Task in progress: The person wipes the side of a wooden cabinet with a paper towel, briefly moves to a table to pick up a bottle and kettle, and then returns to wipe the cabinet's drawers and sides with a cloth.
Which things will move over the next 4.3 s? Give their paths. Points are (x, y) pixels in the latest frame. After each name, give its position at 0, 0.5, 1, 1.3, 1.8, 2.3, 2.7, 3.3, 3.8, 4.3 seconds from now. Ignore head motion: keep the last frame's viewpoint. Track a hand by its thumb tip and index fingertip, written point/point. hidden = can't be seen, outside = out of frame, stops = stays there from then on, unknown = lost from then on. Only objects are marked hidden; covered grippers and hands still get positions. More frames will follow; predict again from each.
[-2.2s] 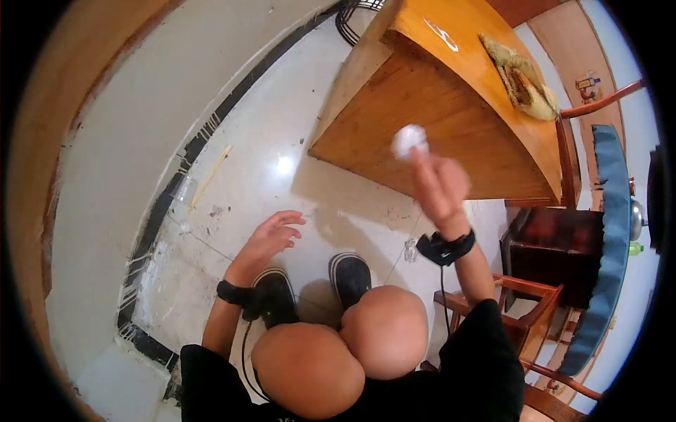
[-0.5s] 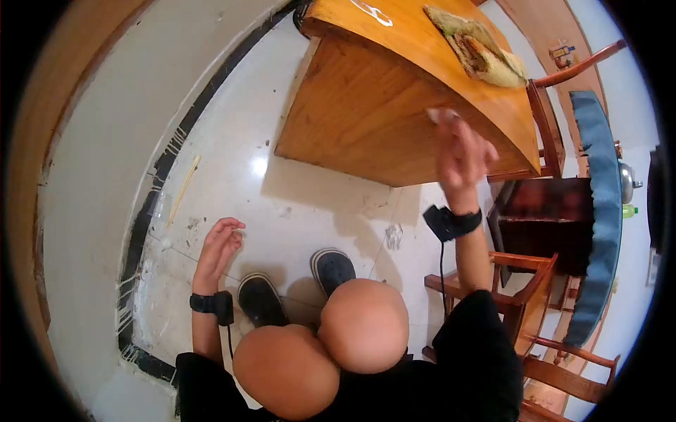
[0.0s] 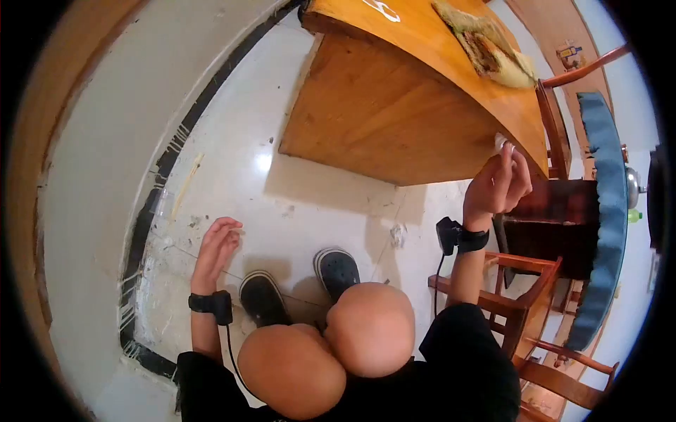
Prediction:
crumpled white paper towel: (503, 143) (407, 138) (412, 156) (366, 157) (367, 144) (398, 191) (296, 194) (242, 212) (217, 225) (224, 224)
stained yellow cloth: (487, 46) (487, 46) (487, 46) (487, 46) (487, 46) (487, 46) (487, 46) (487, 46) (484, 52) (507, 169)
left hand: (227, 228)/(232, 222) (221, 236)/(226, 232) (218, 236)/(223, 231) (220, 232)/(227, 227) (218, 236)/(223, 232) (213, 239)/(217, 235) (271, 231)/(273, 212) (238, 216)/(242, 209) (214, 232)/(217, 221) (220, 229)/(224, 219)
right hand: (502, 154)/(507, 143) (404, 156)/(398, 150) (413, 177)/(406, 166) (371, 173)/(364, 165) (369, 163)/(363, 151) (396, 205)/(393, 199) (316, 204)/(305, 197) (521, 108)/(531, 78) (506, 89)/(508, 43) (495, 167)/(506, 163)

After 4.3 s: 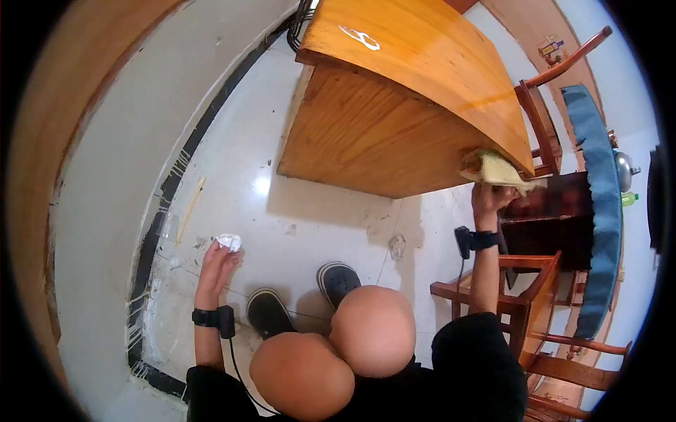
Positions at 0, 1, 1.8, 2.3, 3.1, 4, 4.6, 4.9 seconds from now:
crumpled white paper towel: (229, 243) (219, 252) (208, 258) (211, 256) (210, 257) (213, 252) (216, 245) (214, 246)
stained yellow cloth: (494, 171) (352, 146) (336, 162) (330, 134) (310, 168) (367, 166) (426, 160) (421, 198)
left hand: (226, 248)/(229, 238) (215, 257)/(219, 249) (206, 263)/(209, 255) (210, 262)/(211, 253) (208, 263)/(209, 254) (211, 258)/(212, 249) (214, 251)/(217, 242) (212, 253)/(214, 243)
right hand: (481, 170)/(491, 166) (339, 155)/(323, 141) (328, 173)/(308, 165) (317, 146)/(304, 135) (301, 182)/(281, 174) (347, 175)/(334, 168) (421, 167)/(418, 161) (410, 206)/(403, 200)

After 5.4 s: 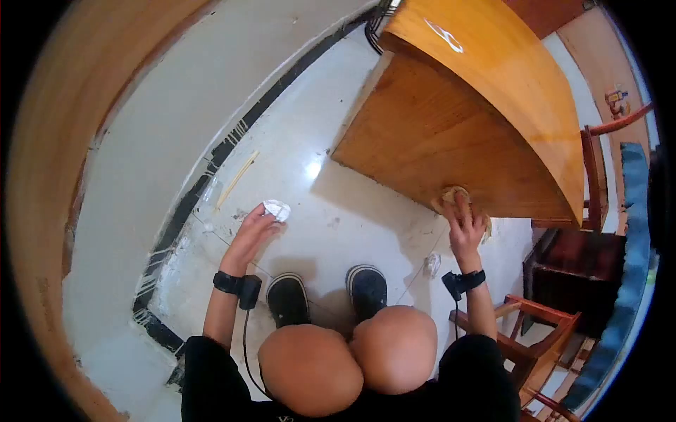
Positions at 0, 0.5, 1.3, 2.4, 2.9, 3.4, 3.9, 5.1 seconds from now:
crumpled white paper towel: (277, 210) (266, 222) (268, 224) (281, 213) (350, 192) (404, 160) (521, 261) (406, 102)
stained yellow cloth: (459, 208) (365, 109) (394, 72) (545, 293) (544, 294) (534, 314) (513, 293) (493, 301)
small wooden cabinet: (470, 116) (470, 116) (448, 112) (516, 172) stops
left hand: (272, 216)/(280, 207) (258, 229)/(264, 220) (258, 231)/(265, 222) (277, 220)/(284, 212) (354, 195)/(361, 190) (415, 168)/(416, 167) (538, 277)/(528, 272) (412, 103)/(409, 103)
right hand: (455, 214)/(450, 202) (407, 118)/(355, 55) (400, 74)/(371, 48) (542, 289)/(551, 291) (543, 294)/(550, 288) (531, 315)/(539, 307) (509, 299)/(520, 291) (490, 309)/(499, 296)

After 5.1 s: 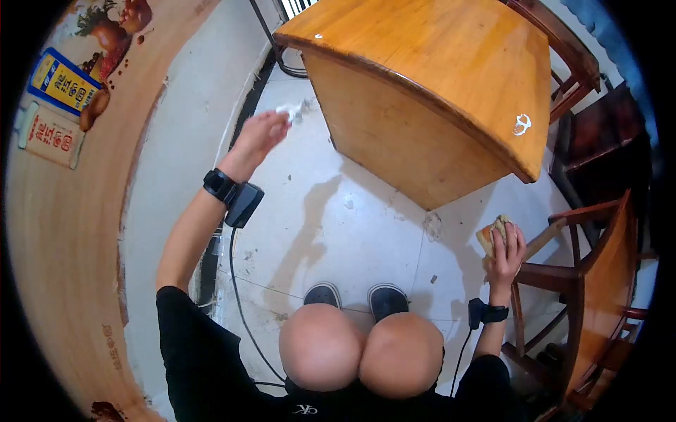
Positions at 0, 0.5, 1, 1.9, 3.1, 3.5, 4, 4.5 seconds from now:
crumpled white paper towel: (289, 113) (300, 117) (316, 89) (308, 105) (278, 161) (292, 177) stops
stained yellow cloth: (495, 238) (498, 243) (495, 246) (485, 243) (479, 240) (473, 234) (476, 225) hidden
left hand: (283, 114)/(285, 114) (302, 120)/(300, 116) (325, 98)/(317, 97) (304, 113)/(301, 108) (268, 162)/(269, 162) (243, 184)/(249, 188) (206, 153)/(211, 159) (156, 23)/(166, 34)
right hand: (499, 248)/(498, 230) (501, 254)/(501, 235) (499, 255)/(498, 238) (487, 253)/(486, 234) (482, 254)/(479, 232) (478, 247)/(473, 227) (488, 242)/(474, 216) unknown

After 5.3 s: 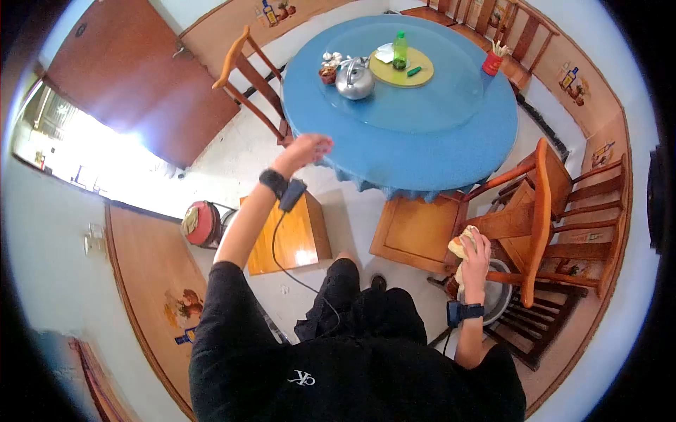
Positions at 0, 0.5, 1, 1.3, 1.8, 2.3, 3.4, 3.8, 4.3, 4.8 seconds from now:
stained yellow cloth: (465, 245) (466, 203) (463, 181) (464, 182) (450, 221) (433, 230) (372, 260) (386, 261) (383, 265) (389, 261)
white paper towel sheet: (384, 53) (384, 53) (386, 48) (383, 17) (289, 82) (247, 265) (286, 268) (286, 264) (299, 259) (346, 253)
left hand: (323, 136)/(331, 141) (374, 31)/(376, 35) (383, 44)/(383, 46) (376, 9)/(380, 14) (265, 105)/(264, 95) (228, 276)/(231, 275) (284, 270)/(281, 268) (293, 264)/(290, 265) (311, 257)/(309, 255) (348, 261)/(351, 254)
right hand: (471, 254)/(466, 241) (467, 213)/(469, 198) (465, 191)/(468, 175) (467, 191)/(468, 175) (459, 227)/(451, 214) (445, 228)/(429, 222) (378, 262)/(368, 258) (392, 265)/(383, 258) (389, 267)/(379, 262) (394, 265)/(385, 259)

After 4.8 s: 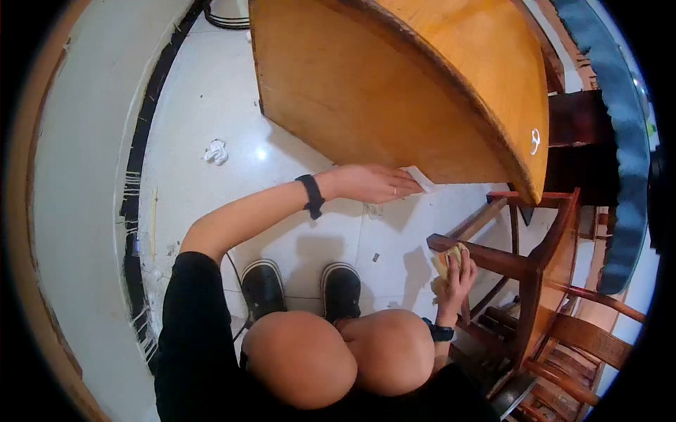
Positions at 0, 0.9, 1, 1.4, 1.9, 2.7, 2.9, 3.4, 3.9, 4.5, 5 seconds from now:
stained yellow cloth: (450, 263) (448, 263) (446, 262) (444, 260) (443, 259) (406, 207) (402, 199) (425, 185) (366, 151) (373, 149) (365, 144)
small wooden cabinet: (407, 90) (407, 90) (407, 90) (407, 90) (407, 90) (402, 77) (400, 75) (422, 103) (393, 120) stops
white paper towel sheet: (418, 178) (264, 104) (243, 101) (289, 131) (375, 173) (211, 99) stops
left hand: (396, 197)/(419, 191) (259, 126)/(270, 111) (241, 121)/(246, 103) (303, 129)/(306, 126) (374, 157)/(386, 159) (257, 79)/(257, 55) (254, 78)/(258, 54) (284, 168)/(304, 132) (274, 60)/outside (350, 87)/(381, 43) (357, 94)/(387, 52)
right hand: (449, 278)/(453, 256) (448, 276)/(451, 256) (448, 275)/(451, 255) (446, 270)/(448, 252) (445, 273)/(446, 253) (414, 219)/(406, 206) (410, 213)/(401, 200) (431, 190)/(431, 175) (372, 161)/(360, 142) (374, 151)/(363, 133) (366, 144)/(371, 130)

